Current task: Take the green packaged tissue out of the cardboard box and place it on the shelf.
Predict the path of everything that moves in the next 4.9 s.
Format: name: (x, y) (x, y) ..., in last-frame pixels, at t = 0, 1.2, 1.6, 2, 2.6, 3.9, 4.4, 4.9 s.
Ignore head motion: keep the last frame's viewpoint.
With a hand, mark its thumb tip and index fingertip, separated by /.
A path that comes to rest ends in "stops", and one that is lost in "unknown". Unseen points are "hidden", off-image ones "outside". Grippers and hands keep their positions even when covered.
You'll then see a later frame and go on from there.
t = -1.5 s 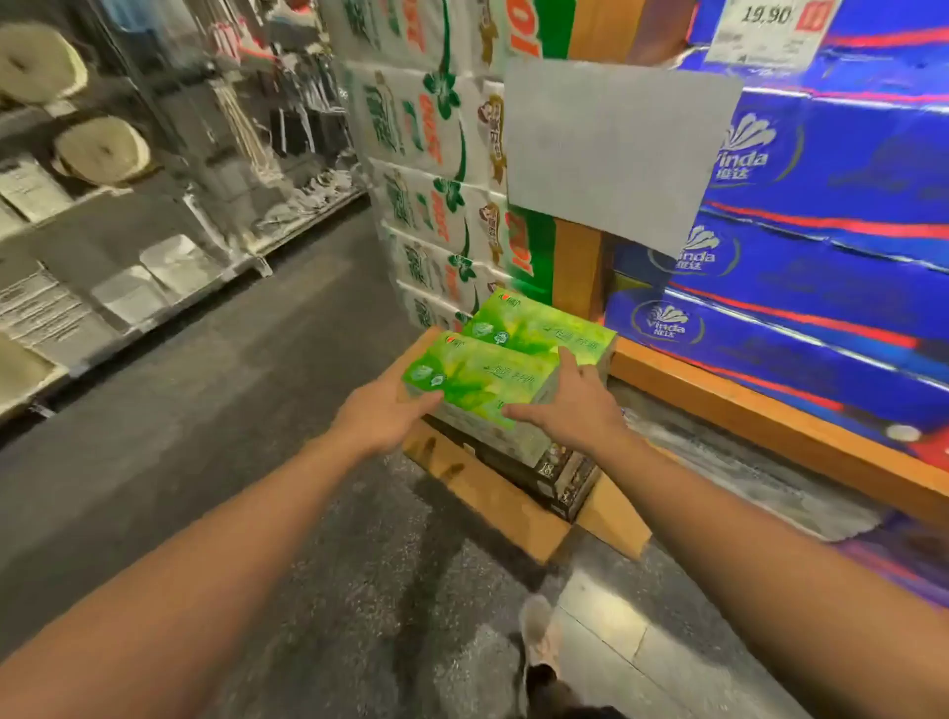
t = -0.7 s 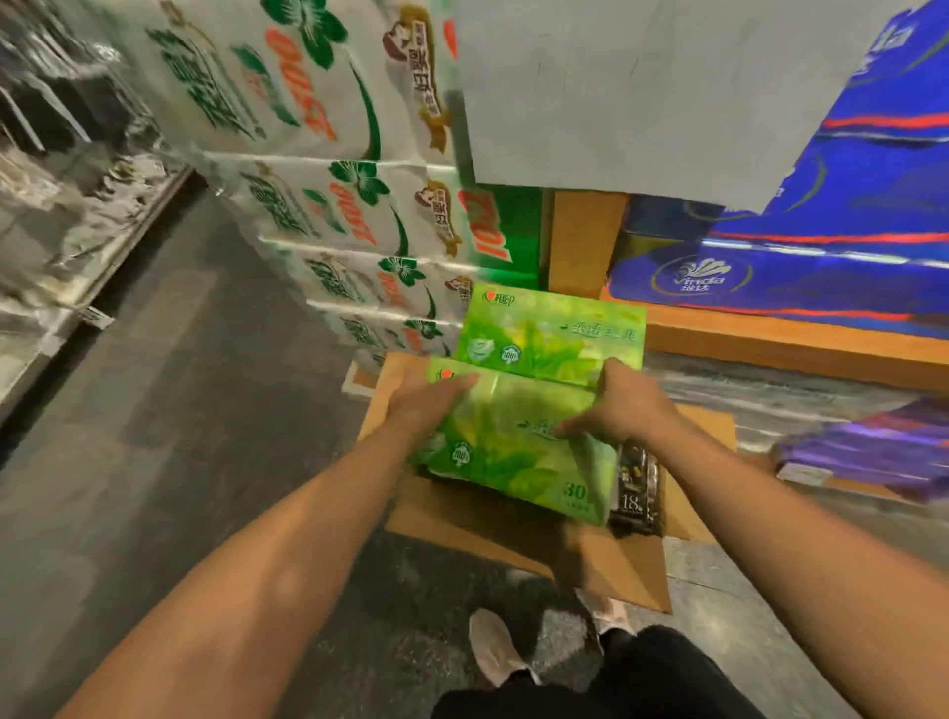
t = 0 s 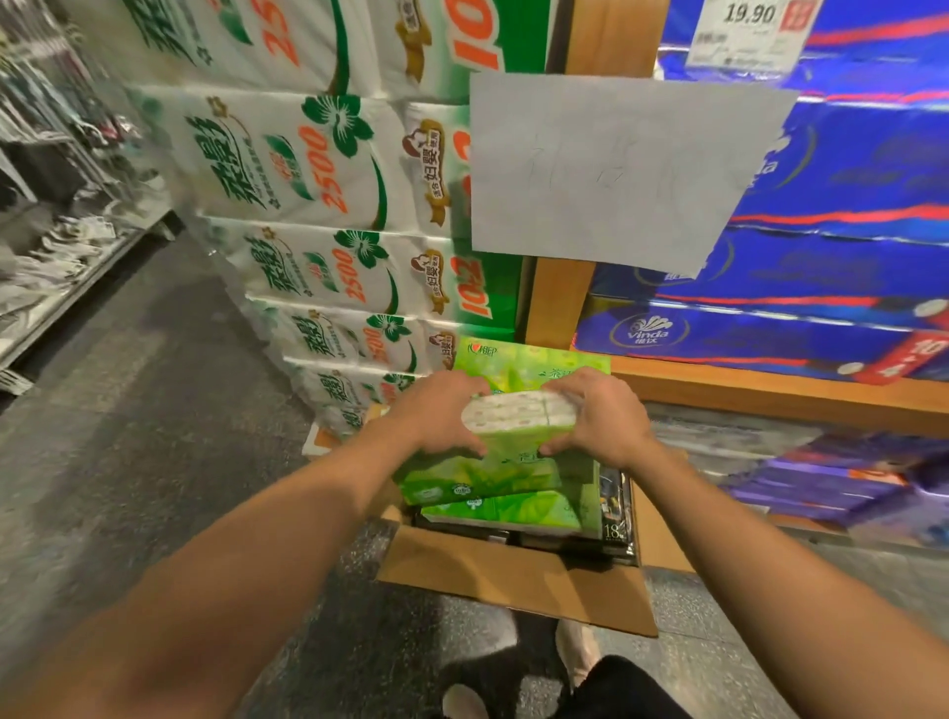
green tissue pack: (486, 445) (392, 453) (384, 452) (345, 459) outside hidden hidden hidden
green tissue pack: (504, 513) (506, 518) (506, 544) (499, 541) outside hidden hidden hidden
left hand: (491, 455)/(486, 395) (404, 462)/(387, 408) (391, 463)/(370, 418) (363, 464)/(323, 414) outside unknown
right hand: (533, 452)/(544, 388) (522, 529)/(554, 473) (522, 546)/(555, 485) (501, 554)/(511, 488) outside unknown

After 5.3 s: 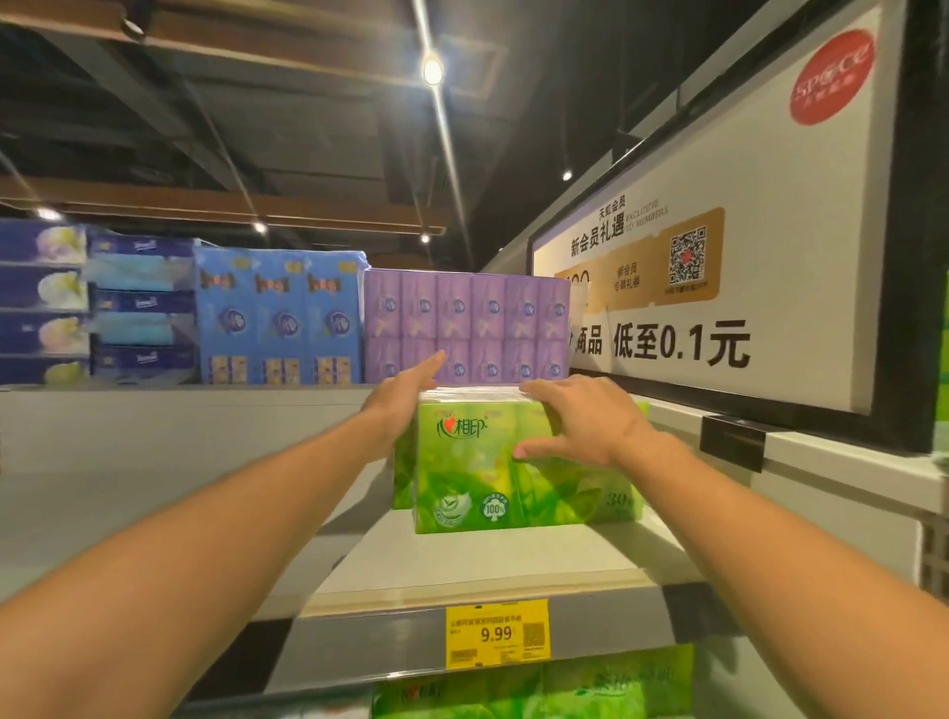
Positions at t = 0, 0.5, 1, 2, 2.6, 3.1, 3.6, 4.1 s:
green tissue pack: (526, 463) (559, 463) (561, 461) hidden hidden hidden hidden hidden
left hand: (446, 344)/(446, 387) (490, 360)/(477, 404) (474, 358)/(470, 382) unknown
right hand: (510, 453)/(521, 390) (548, 444)/(557, 388) (545, 443)/(579, 362) unknown

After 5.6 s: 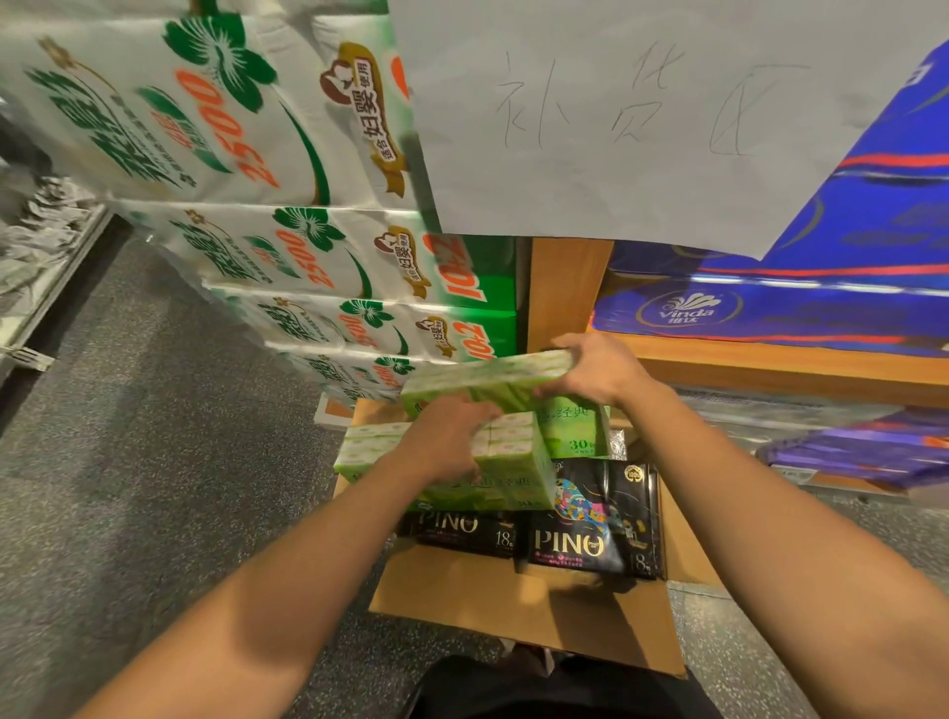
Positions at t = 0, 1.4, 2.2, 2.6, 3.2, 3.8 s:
green tissue pack: (452, 465) outside hidden hidden hidden hidden
green tissue pack: (497, 385) outside hidden hidden hidden hidden
left hand: (484, 475)/(501, 405) outside unknown
right hand: (530, 396)/(548, 355) outside unknown

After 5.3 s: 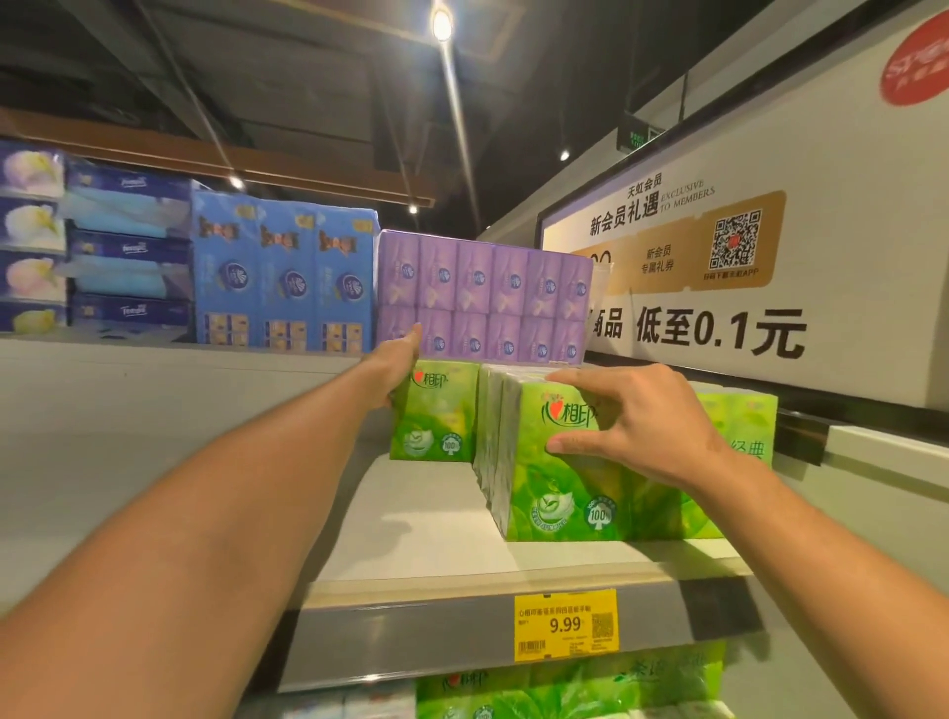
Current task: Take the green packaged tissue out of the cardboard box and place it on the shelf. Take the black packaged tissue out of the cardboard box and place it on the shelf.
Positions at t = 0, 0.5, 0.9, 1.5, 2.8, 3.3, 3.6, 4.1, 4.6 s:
green tissue pack: (437, 411) (471, 419) (470, 426) hidden hidden hidden hidden hidden hidden
left hand: (420, 319)/(426, 362) (476, 329)/(499, 361) (485, 323)/(500, 359) (526, 277)/(524, 330) unknown
right hand: (544, 440)/(546, 369) (563, 516)/(550, 377) (559, 511)/(548, 376) (675, 540)/(702, 415) unknown

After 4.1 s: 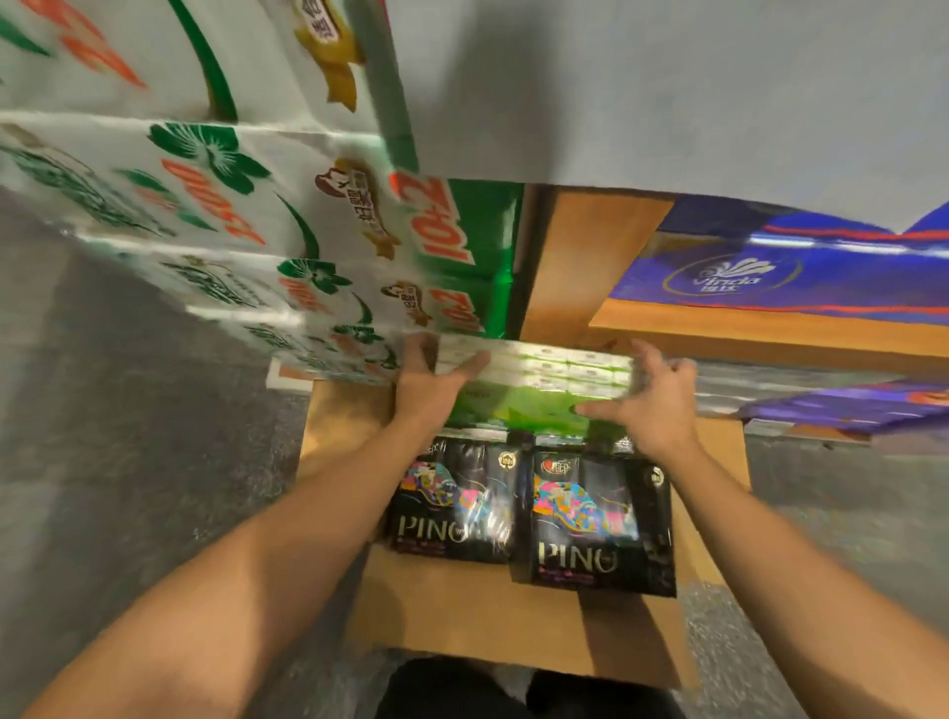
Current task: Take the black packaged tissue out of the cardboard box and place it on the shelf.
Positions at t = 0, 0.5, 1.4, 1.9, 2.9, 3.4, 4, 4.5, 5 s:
green tissue pack: (534, 388) (527, 371) (484, 358) outside hidden hidden hidden hidden hidden
black PINO tissue pack: (455, 498) (456, 498) (422, 476) outside hidden hidden hidden hidden hidden
left hand: (487, 358)/(445, 344) (444, 431)/(395, 409) (405, 466)/(359, 423) outside unknown
right hand: (575, 415)/(627, 353) (570, 410)/(608, 369) (532, 407)/(588, 350) outside/(189, 558) unknown

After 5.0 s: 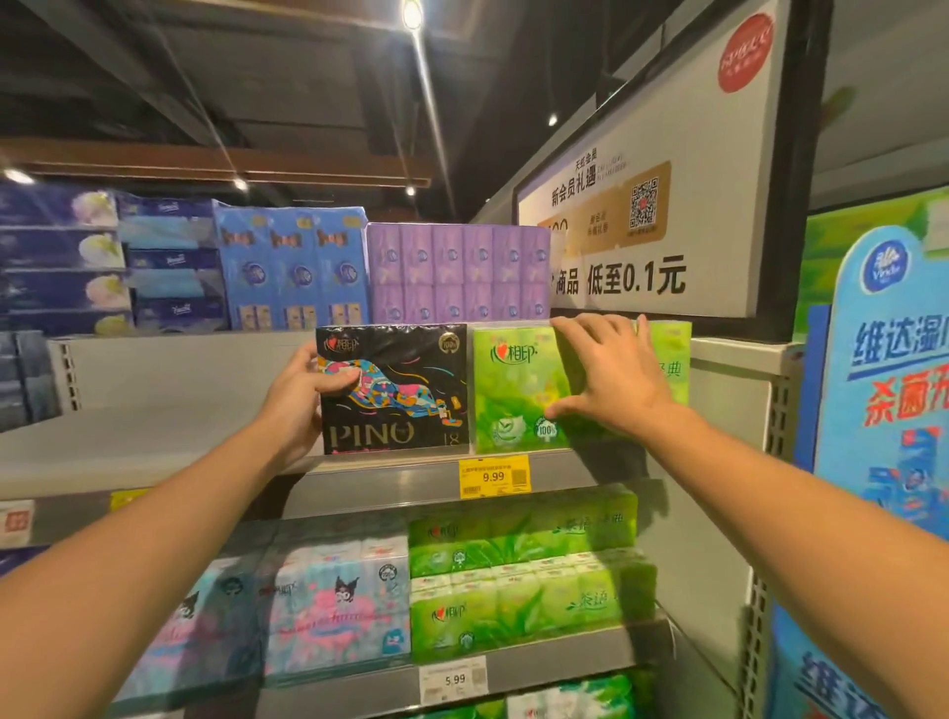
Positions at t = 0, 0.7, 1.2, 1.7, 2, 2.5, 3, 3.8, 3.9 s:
black PINO tissue pack: (394, 388) (397, 391) (368, 403) hidden hidden hidden hidden hidden hidden
left hand: (355, 375)/(349, 352) (359, 378)/(340, 351) (578, 671)/(567, 610) unknown
right hand: (538, 417)/(553, 321) (535, 410)/(554, 312) (640, 704)/(688, 600) unknown

